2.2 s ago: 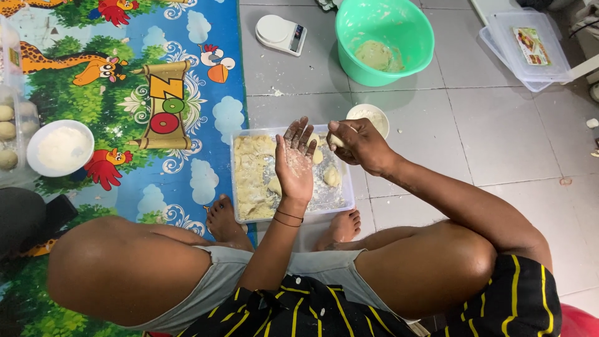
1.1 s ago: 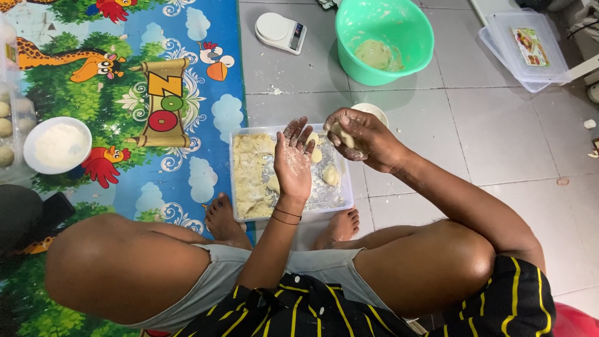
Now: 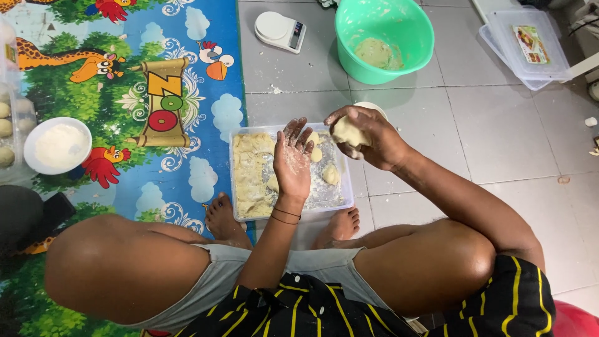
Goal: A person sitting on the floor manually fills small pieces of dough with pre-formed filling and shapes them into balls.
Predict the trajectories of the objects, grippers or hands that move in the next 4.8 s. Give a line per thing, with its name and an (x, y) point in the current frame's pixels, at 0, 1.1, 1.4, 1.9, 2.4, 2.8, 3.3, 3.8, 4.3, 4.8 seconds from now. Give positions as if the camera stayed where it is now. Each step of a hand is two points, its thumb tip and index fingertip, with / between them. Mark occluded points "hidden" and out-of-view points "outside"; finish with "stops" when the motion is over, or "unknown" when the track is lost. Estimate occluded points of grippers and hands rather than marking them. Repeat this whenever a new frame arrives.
pale piece of dough: (348, 132) (342, 137) (337, 132) (359, 137) (337, 129) (337, 127) (337, 131) (338, 124) (339, 131) (337, 130)
right hand: (354, 110)/(332, 121) (345, 111)/(323, 128) (339, 120)/(320, 116) (351, 104)/(355, 146) (336, 127)/(324, 117) (337, 126)/(320, 113) (334, 125)/(319, 114) (334, 135)/(319, 108) (336, 124)/(324, 116) (339, 123)/(327, 114)

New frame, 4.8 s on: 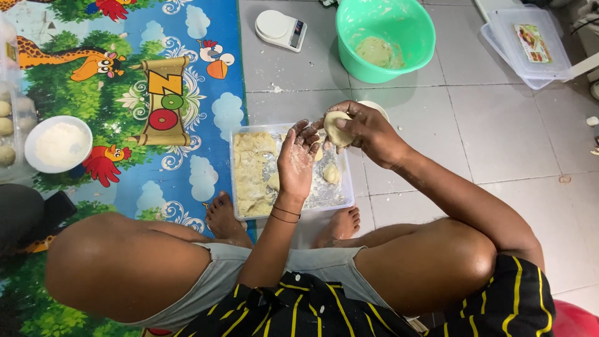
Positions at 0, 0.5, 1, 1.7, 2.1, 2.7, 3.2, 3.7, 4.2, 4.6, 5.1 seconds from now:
pale piece of dough: (338, 128) (334, 128) (324, 129) (321, 136) (324, 135) (327, 131) (328, 132) (319, 137) (323, 147) stops
left hand: (290, 131)/(304, 121) (311, 137)/(319, 121) (320, 139)/(319, 137) (321, 141)/(322, 140) (327, 144)/(329, 141) (325, 142)/(327, 135) (327, 141)/(329, 138) (315, 138)/(318, 140) (318, 139)/(317, 145) (298, 135)/(308, 120) (311, 136)/(317, 139)
right hand: (339, 121)/(328, 112) (337, 127)/(332, 112) (330, 135)/(330, 119) (331, 142)/(329, 125) (332, 135)/(328, 124) (333, 136)/(332, 125) (336, 135)/(334, 128) (330, 143)/(328, 132) (331, 149)/(329, 143) (331, 149)/(334, 149) (328, 154)/(337, 156)

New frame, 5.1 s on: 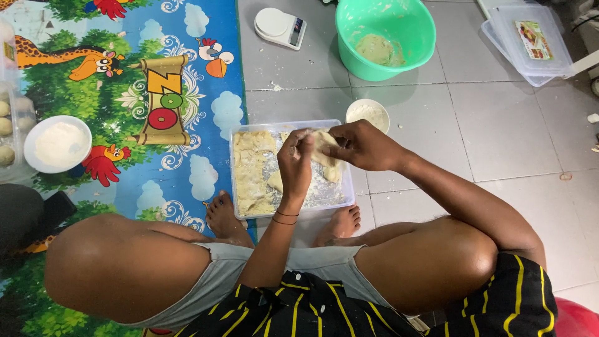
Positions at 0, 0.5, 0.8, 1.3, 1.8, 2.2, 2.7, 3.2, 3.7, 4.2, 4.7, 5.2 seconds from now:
pale piece of dough: (324, 146) (322, 141) (322, 145) (324, 131) (307, 151) (305, 162) (302, 155) (302, 153) (310, 155) (321, 136) stops
left hand: (311, 134)/(317, 136) (299, 131)/(318, 137) (324, 140)/(319, 145) (322, 139)/(317, 126) (280, 128)/(306, 122) (287, 129)/(297, 152) (274, 129)/(297, 134) (269, 131)/(299, 107) (283, 131)/(295, 109) (318, 135)/(317, 129) (318, 137)/(313, 129) (313, 134)/(315, 135)
right hand: (328, 152)/(337, 154) (330, 145)/(336, 148) (331, 153)/(333, 153) (334, 139)/(335, 135) (330, 137)/(326, 131) (330, 137)/(325, 133) (329, 139)/(324, 133) (318, 154)/(314, 139) (316, 158)/(315, 142) (336, 122)/(327, 118) (331, 135)/(329, 121) (329, 135)/(329, 122)

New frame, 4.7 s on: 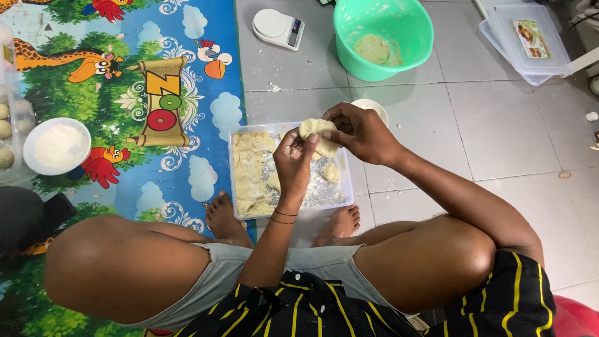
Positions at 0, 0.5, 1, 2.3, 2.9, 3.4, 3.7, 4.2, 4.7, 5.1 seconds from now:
pale piece of dough: (319, 136) (321, 136) (312, 137) (300, 149) stops
left hand: (317, 137)/(312, 129) (311, 134)/(314, 135) (286, 130)/(309, 116) (277, 128)/(298, 119) (274, 133)/(300, 115) (275, 130)/(303, 110) (277, 131)/(304, 108) (287, 131)/(307, 112) (275, 128)/(302, 121) (277, 132)/(302, 127)
right hand: (329, 135)/(327, 121) (328, 135)/(327, 122) (325, 133)/(321, 125) (318, 155)/(318, 151) (317, 153)/(318, 150) (314, 156)/(319, 156) stops

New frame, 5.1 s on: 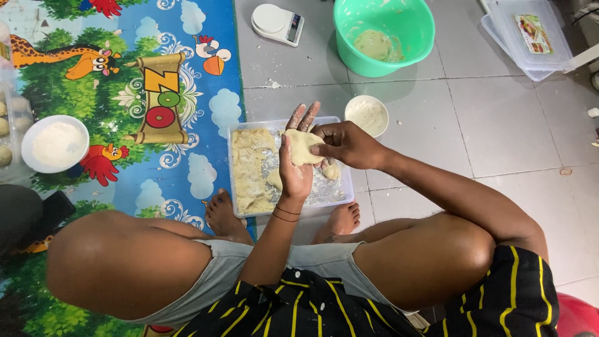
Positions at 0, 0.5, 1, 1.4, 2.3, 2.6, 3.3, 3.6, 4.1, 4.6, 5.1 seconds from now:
pale piece of dough: (303, 147) (291, 146) (292, 158) (294, 145) (317, 134) (324, 132) (335, 125) (333, 127) (325, 139) (327, 133) (327, 135)
left hand: (276, 129)/(301, 124) (266, 130)/(288, 120) (275, 133)/(283, 148) (263, 128)/(291, 110) (267, 134)/(282, 117) (271, 132)/(285, 118) (267, 131)/(283, 117) (267, 130)/(282, 117) (270, 128)/(284, 119) (274, 129)/(287, 121) (277, 131)/(291, 122)
right hand: (313, 150)/(316, 154) (321, 131)/(324, 157) (320, 135)/(322, 156) (323, 127)/(322, 143) (313, 143)/(308, 129) (314, 134)/(313, 138) (323, 118)/(330, 149) (320, 121)/(327, 154) (308, 152)/(313, 157) (313, 142)/(309, 143) (314, 124)/(312, 134)

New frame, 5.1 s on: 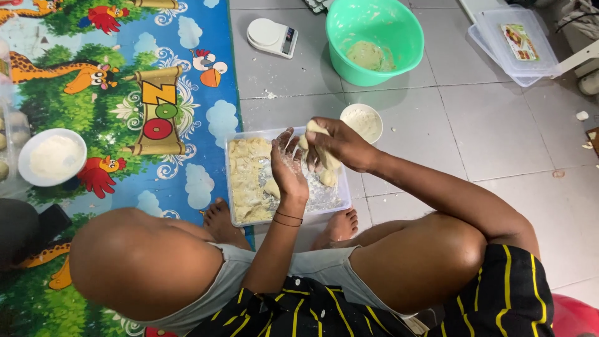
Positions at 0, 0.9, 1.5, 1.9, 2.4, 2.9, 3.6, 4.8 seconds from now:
left hand: (272, 140)/(286, 131) (284, 140)/(297, 133) (282, 140)/(294, 134) (277, 139)/(291, 133) (279, 140)/(290, 134) (275, 139)/(288, 132) (280, 57)/(278, 63) (223, 206)/(203, 223)
right hand: (306, 132)/(305, 142) (308, 132)/(298, 132) (310, 131)/(298, 132) (310, 128)/(299, 135) (308, 130)/(300, 140) (308, 131)/(300, 140) (326, 140)/(306, 146) (315, 139)/(316, 155)

